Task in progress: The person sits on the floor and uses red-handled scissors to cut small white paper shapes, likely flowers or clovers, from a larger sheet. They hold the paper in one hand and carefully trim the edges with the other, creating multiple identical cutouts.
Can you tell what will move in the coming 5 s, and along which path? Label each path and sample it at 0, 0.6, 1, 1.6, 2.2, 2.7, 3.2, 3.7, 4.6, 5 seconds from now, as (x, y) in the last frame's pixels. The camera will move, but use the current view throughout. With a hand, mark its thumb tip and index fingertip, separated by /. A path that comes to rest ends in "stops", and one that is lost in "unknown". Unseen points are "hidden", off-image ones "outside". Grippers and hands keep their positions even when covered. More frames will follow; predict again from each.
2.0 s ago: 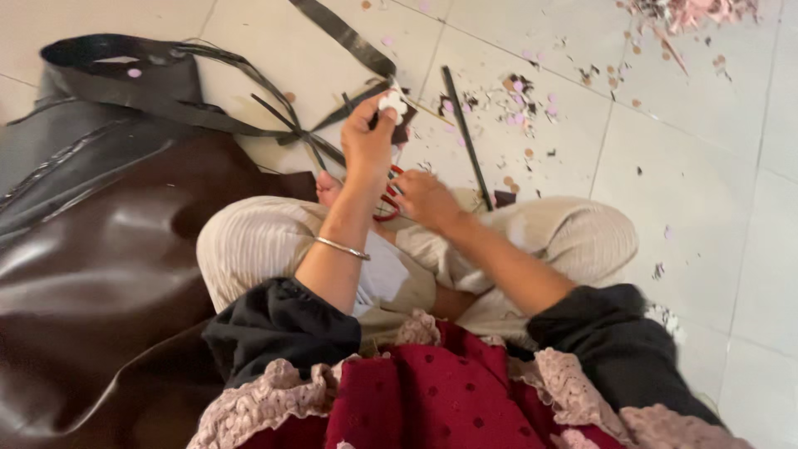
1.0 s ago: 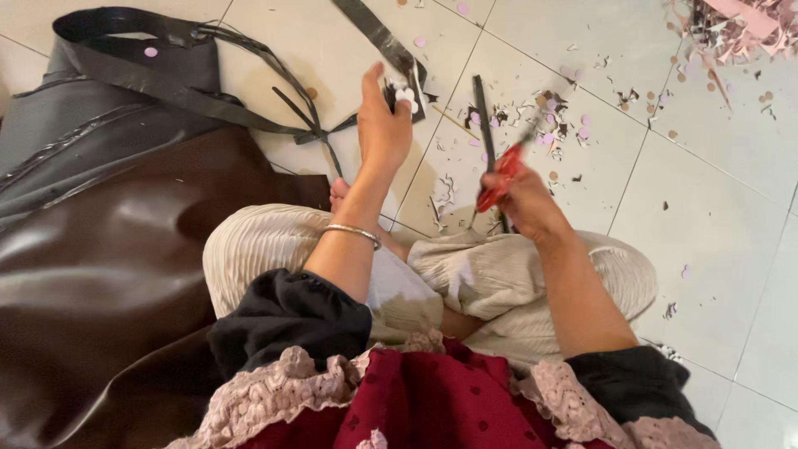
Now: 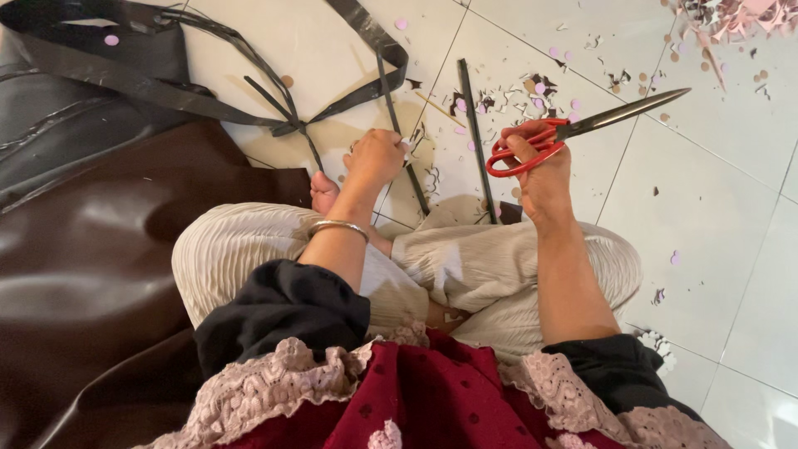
red-handled scissors: (562, 131) (497, 131) (505, 133) (505, 133) (500, 133) (511, 131) (550, 121) (748, 313) outside (621, 311)
white flower cutout: (407, 150) (441, 137) (456, 142) (435, 149) (439, 122) (467, 138) (504, 132) (699, 301) (645, 346) hidden
left hand: (407, 146)/(401, 149) (431, 136)/(440, 132) (431, 131)/(444, 127) (439, 136)/(443, 133) (435, 131)/(433, 113) (419, 109)/(423, 104) (399, 107)/(400, 97) (368, 176)/(359, 128) (349, 145)/(344, 138) (361, 122)/(365, 119)
right hand: (513, 140)/(519, 129) (461, 160)/(471, 147) (465, 158)/(482, 149) (467, 155)/(480, 147) (467, 151)/(474, 146) (474, 152)/(485, 146) (506, 138)/(519, 129) (719, 311)/(716, 312) (757, 377)/(751, 374) (642, 382)/(655, 332)

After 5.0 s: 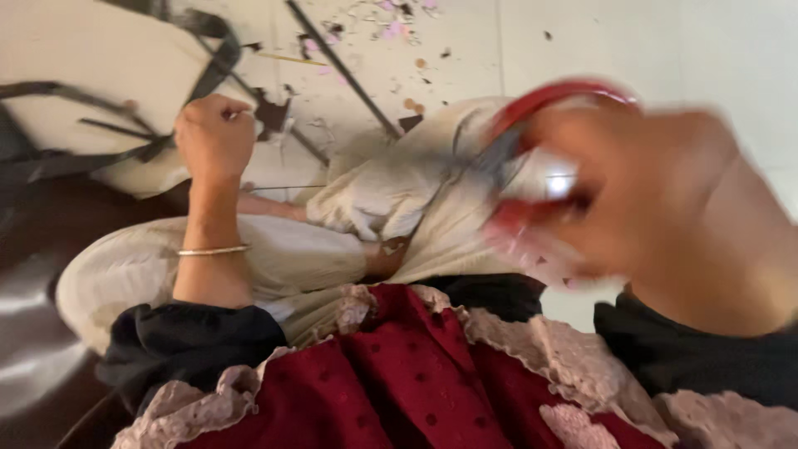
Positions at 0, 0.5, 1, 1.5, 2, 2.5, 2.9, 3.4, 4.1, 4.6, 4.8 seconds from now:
red-handled scissors: (493, 162) (251, 447) (360, 16) (376, 40) (373, 43) (348, 78) (343, 79) (333, 81) (334, 80) stops
white flower cutout with dark back: hidden (248, 80) (308, 47) (338, 74) (332, 78) (257, 56) (285, 55) (308, 67) (313, 66) stops
left hand: (239, 113)/(243, 107) (243, 77)/(238, 64) (310, 73)/(308, 58) (320, 79)/(327, 80) (321, 75)/(318, 74) (259, 45)/(252, 23) (290, 47)/(280, 34) (308, 57)/(298, 48) (312, 58)/(303, 55) stops
right hand: (536, 218)/(531, 166) (369, 368)/(345, 317) (340, 62)/(347, 41) (351, 81)/(361, 71) (350, 82)/(353, 73) (346, 104)/(348, 108) (347, 94)/(339, 117) (342, 96)/(326, 124) (352, 93)/(347, 132) (360, 93)/(354, 133) (365, 93)/(357, 130)

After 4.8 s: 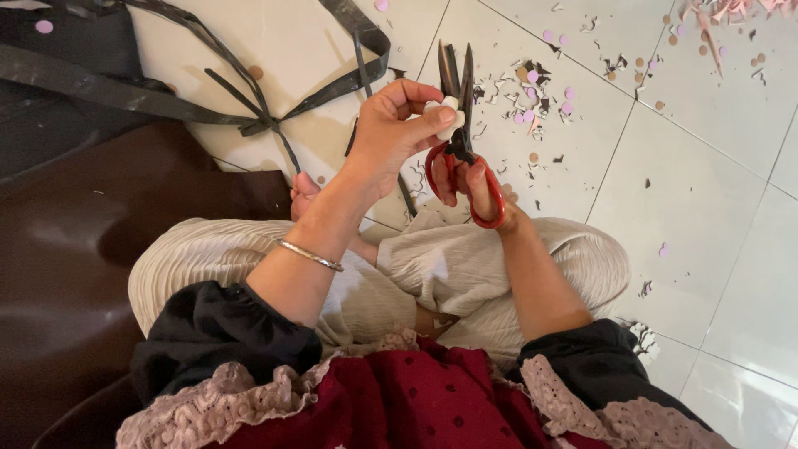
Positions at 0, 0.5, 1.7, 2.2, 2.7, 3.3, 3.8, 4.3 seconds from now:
white flower cutout with dark back: (445, 116) (444, 118) (433, 113) (414, 82) stops
left hand: (449, 112)/(440, 101) (449, 114)/(438, 101) (441, 111)/(429, 93) (426, 88)/(422, 65) (427, 88)/(419, 56) stops
right hand: (488, 172)/(446, 184) (484, 168)/(454, 189) (491, 163)/(481, 190) (480, 175)/(462, 181) (474, 178)/(469, 188) (482, 185)/(473, 191) (477, 185)/(474, 190) (484, 187)/(475, 199)

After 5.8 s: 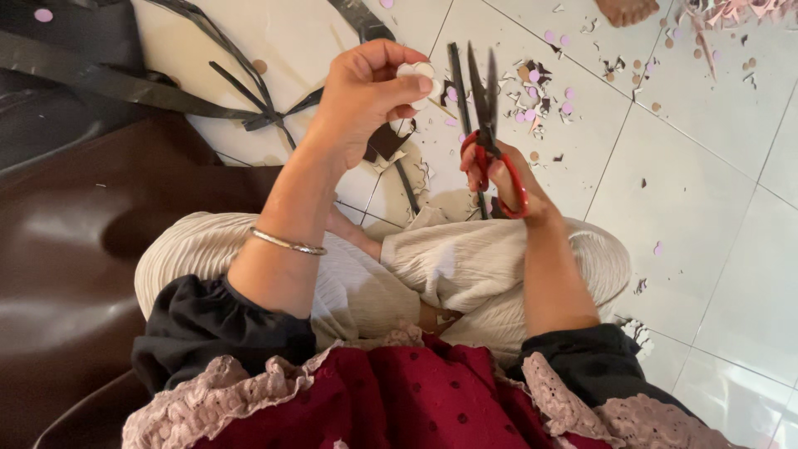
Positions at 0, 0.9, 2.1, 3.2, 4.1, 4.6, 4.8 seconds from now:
red-handled scissors: (486, 133) (466, 145) stops
white flower cutout with dark back: (418, 82) (450, 117) (449, 120) (441, 112) (435, 99) stops
left hand: (426, 83)/(423, 64) (455, 110)/(444, 102) (455, 117)/(437, 99) (447, 106)/(425, 90) (450, 110)/(431, 75) stops
right hand: (501, 166)/(467, 169) (486, 176)/(442, 175) (502, 182)/(474, 189) (498, 180)/(464, 184) (491, 182)/(466, 185) stops

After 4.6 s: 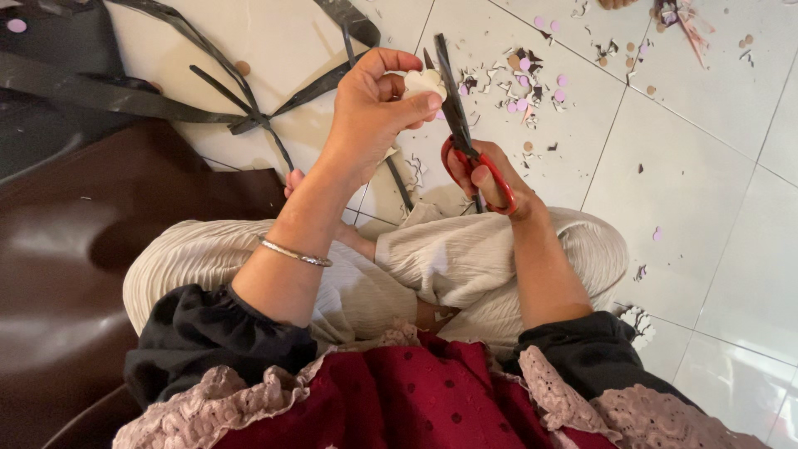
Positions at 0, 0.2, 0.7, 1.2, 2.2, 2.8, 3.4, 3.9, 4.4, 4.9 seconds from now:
left hand: (435, 97)/(418, 67) (434, 101)/(416, 64) (430, 100)/(418, 64) (427, 95)/(413, 66) (431, 108)/(418, 76) (439, 93)/(429, 77) (439, 94)/(432, 94) stops
right hand: (486, 177)/(466, 180) (485, 177)/(466, 180) (482, 180)/(467, 181) (485, 183)/(469, 184) (484, 185)/(458, 186) (495, 178)/(459, 184) (496, 175)/(455, 181) (485, 177)/(447, 180) (490, 178)/(455, 182) (492, 179)/(456, 181)

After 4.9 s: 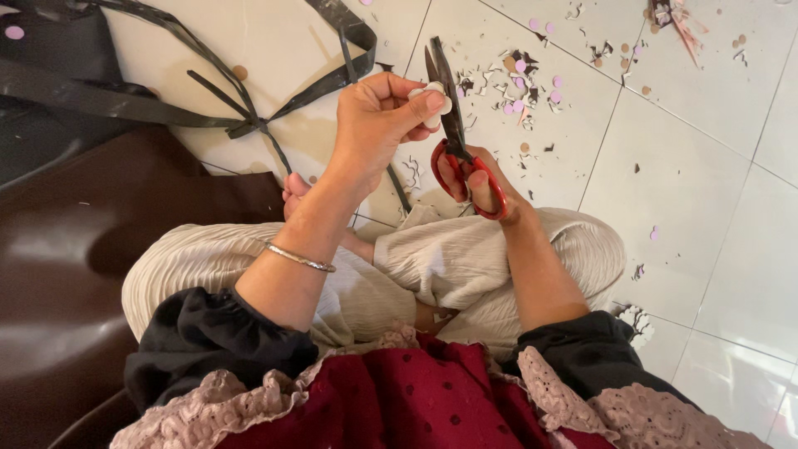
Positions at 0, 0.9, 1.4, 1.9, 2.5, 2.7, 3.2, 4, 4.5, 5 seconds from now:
red-handled scissors: (455, 143) (493, 123) (477, 132) (499, 117) (500, 118) (506, 119) (490, 161) (480, 197) (490, 195) (493, 197)
white flower cutout with dark back: (430, 102) (445, 136) (436, 151) (446, 120) (447, 136) (453, 129) (471, 128) (466, 151) (419, 95) (424, 91)
left hand: (436, 94)/(426, 97) (439, 128)/(435, 119) (431, 117)/(429, 96) (443, 126)/(436, 114) (439, 130)/(446, 121) (454, 131)/(452, 119) (464, 121)/(466, 112) (466, 144)/(462, 132) (421, 105)/(424, 50) (422, 105)/(421, 48)
right hand: (489, 180)/(454, 182) (454, 146)/(459, 145) (450, 156)/(455, 155) (462, 132)/(462, 148) (467, 133)/(464, 144) (470, 133)/(467, 146) (510, 198)/(453, 176) (502, 262)/(445, 214) (478, 240)/(478, 217) (477, 244)/(485, 223)

